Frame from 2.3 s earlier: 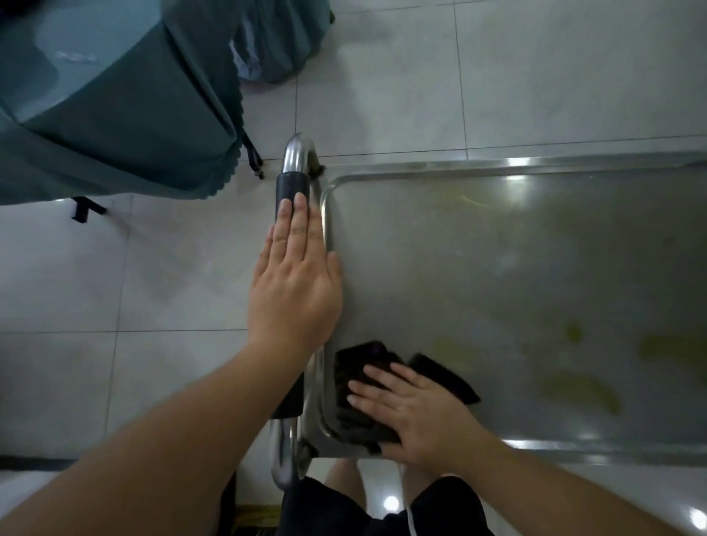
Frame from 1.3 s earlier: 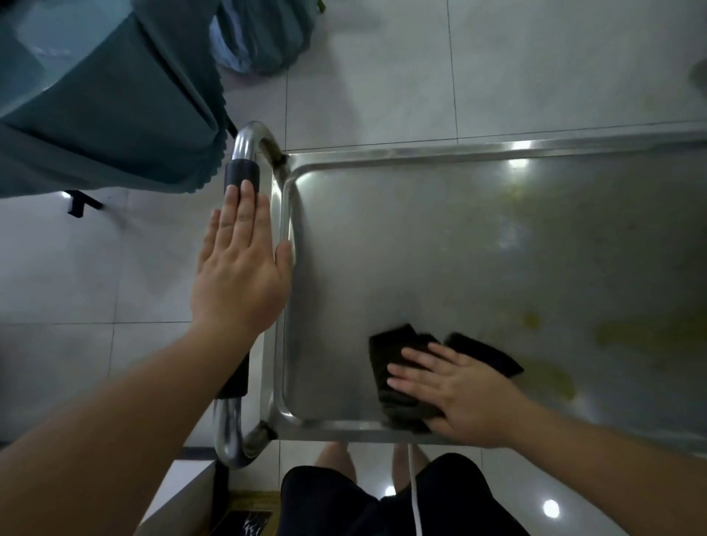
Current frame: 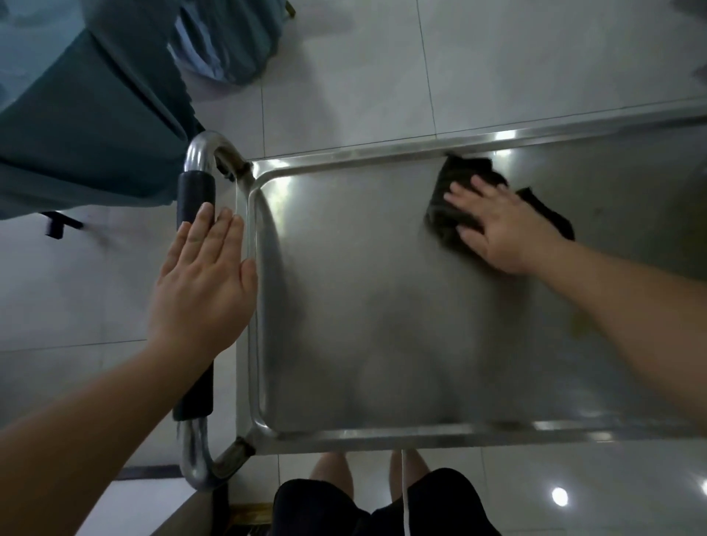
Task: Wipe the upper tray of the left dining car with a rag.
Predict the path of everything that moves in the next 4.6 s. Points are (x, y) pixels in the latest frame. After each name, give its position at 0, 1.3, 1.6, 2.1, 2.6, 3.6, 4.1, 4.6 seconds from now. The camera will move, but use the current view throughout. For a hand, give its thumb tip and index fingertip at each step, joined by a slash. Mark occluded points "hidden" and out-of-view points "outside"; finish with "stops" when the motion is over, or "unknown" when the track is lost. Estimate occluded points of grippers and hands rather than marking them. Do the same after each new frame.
dark rag: (484, 204) (529, 186) (577, 374) (308, 416) (549, 364) (534, 284) (290, 312) (548, 232)
right hand: (460, 228)/(450, 196) (493, 201)/(500, 169) (544, 396)/(538, 348) (275, 465)/(283, 406) (515, 366)/(542, 333) (496, 286)/(523, 259) (228, 338)/(243, 296) (510, 241)/(534, 216)

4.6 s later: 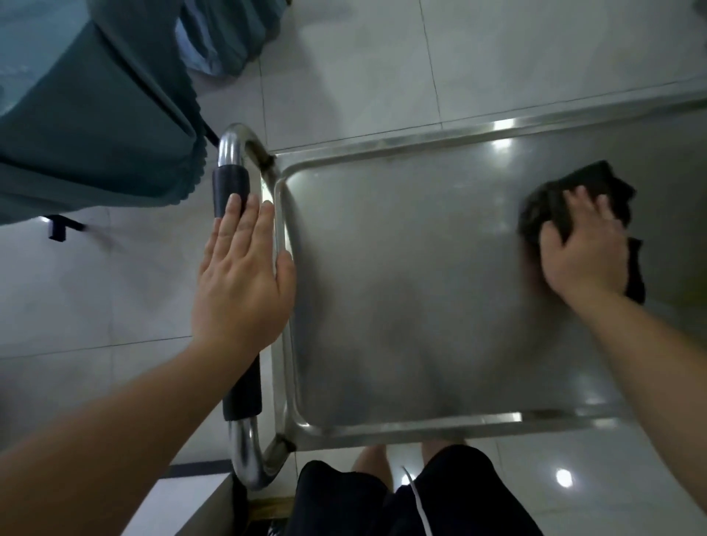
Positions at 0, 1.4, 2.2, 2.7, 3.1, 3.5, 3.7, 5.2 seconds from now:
dark rag: (583, 219) (360, 170) (438, 368) (507, 364) (541, 358) outside outside (561, 244)
left hand: (281, 246)/(260, 198) (277, 248)/(256, 204) (286, 249)/(268, 203) (414, 309)/(402, 266) (497, 321)/(477, 281) (506, 279)/(485, 242) (501, 282)/(481, 243) (496, 287)/(477, 248)
right hand: (545, 229)/(566, 203) (321, 180)/(335, 142) (417, 416)/(402, 364) (478, 396)/(474, 345) (509, 394)/(507, 342) (684, 374)/(674, 324) outside (557, 288)/(533, 245)

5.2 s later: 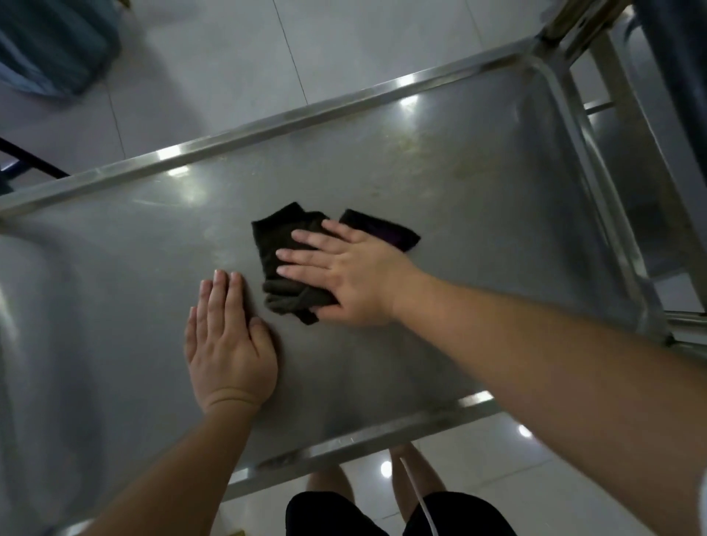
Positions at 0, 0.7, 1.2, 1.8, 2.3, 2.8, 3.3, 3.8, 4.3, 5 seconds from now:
dark rag: (315, 256) (279, 194) (506, 91) (316, 119) (539, 98) (586, 328) (445, 88) (492, 327) (372, 171) (375, 392)
right hand: (314, 307)/(287, 263) (249, 238)/(242, 192) (459, 89)/(499, 76) (282, 147)/(276, 101) (505, 112)/(522, 78) (560, 361)/(565, 311) (415, 101)/(426, 62) (469, 369)/(460, 312) (347, 204)/(346, 162) (351, 445)/(341, 380)

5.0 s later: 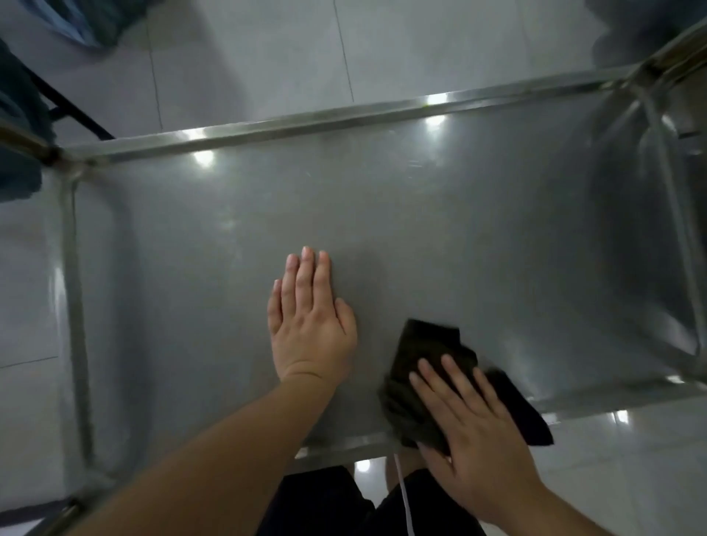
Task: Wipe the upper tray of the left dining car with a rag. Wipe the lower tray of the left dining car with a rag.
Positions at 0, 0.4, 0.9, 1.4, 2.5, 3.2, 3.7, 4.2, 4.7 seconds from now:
dark rag: (447, 387) (385, 290) (333, 174) (376, 404) outside (252, 533) (226, 426) (213, 378) (374, 334)
left hand: (334, 297)/(315, 252) (239, 298)/(225, 255) (242, 297)/(227, 254) (241, 300)/(224, 255) outside outside (184, 444)/(162, 429) (165, 420)/(175, 431) (163, 417)/(164, 428)
right hand: (418, 434)/(415, 371) (354, 330)/(357, 276) (296, 203)/(314, 161) (349, 455)/(349, 400) outside outside/(259, 525) (216, 440)/(228, 420) (195, 396)/(192, 373) (352, 334)/(370, 315)

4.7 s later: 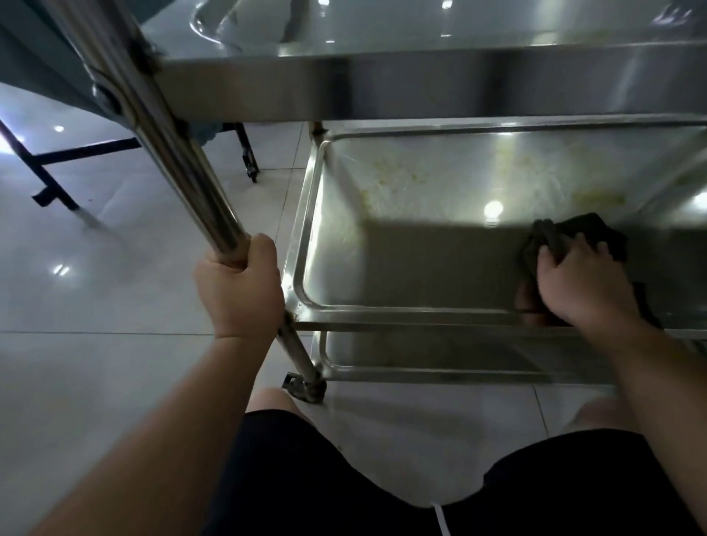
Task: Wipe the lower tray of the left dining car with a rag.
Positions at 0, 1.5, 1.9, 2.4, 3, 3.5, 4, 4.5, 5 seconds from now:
dark rag: (580, 260) (335, 283) (331, 204) (359, 293) (515, 275) outside (633, 280) outside (599, 237)
left hand: (258, 246)/(250, 269) (260, 244)/(252, 273) (263, 243)/(252, 270) (261, 244)/(253, 269) (313, 332)/(289, 333) (552, 279)/(536, 256) (564, 271)/(536, 247) (553, 282)/(533, 247) (552, 284)/(534, 251)
right hand: (546, 247)/(562, 244) (309, 310)/(290, 281) (300, 205)/(306, 189) (331, 323)/(318, 292) (482, 285)/(472, 258) outside (603, 289)/(577, 264) outside (580, 241)/(565, 219)

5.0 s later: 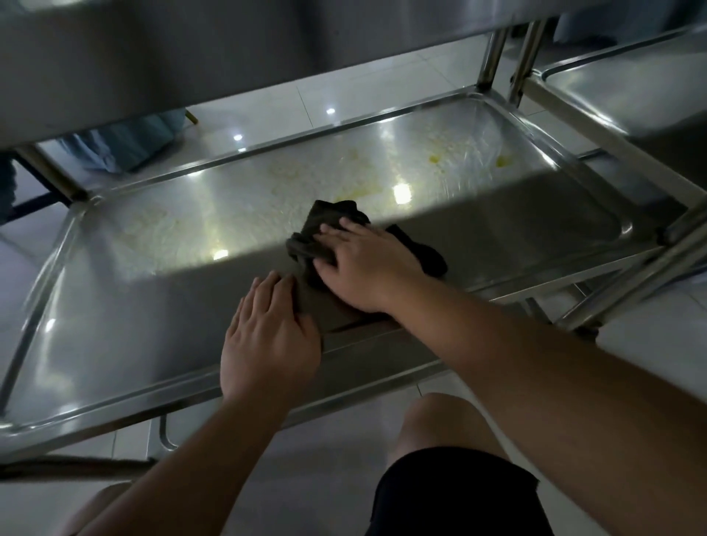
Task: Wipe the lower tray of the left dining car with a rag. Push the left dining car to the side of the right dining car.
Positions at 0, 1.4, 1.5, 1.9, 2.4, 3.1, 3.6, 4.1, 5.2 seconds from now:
dark rag: (348, 241) (524, 236) (424, 264) (461, 229) (185, 280) (247, 252) (142, 300) (205, 379) hidden
left hand: (298, 309)/(285, 276) (303, 308)/(286, 272) (304, 306)/(287, 272) (158, 340)/(150, 312) (101, 358)/(83, 327) (104, 361)/(82, 326) (98, 365)/(74, 331) (22, 446)/(44, 393) unknown
right hand: (319, 254)/(321, 230) (498, 238)/(517, 232) (393, 278)/(399, 254) (434, 232)/(445, 230) (136, 294)/(174, 261) (196, 258)/(242, 243) (85, 318)/(121, 286) (165, 429)/(191, 383) unknown

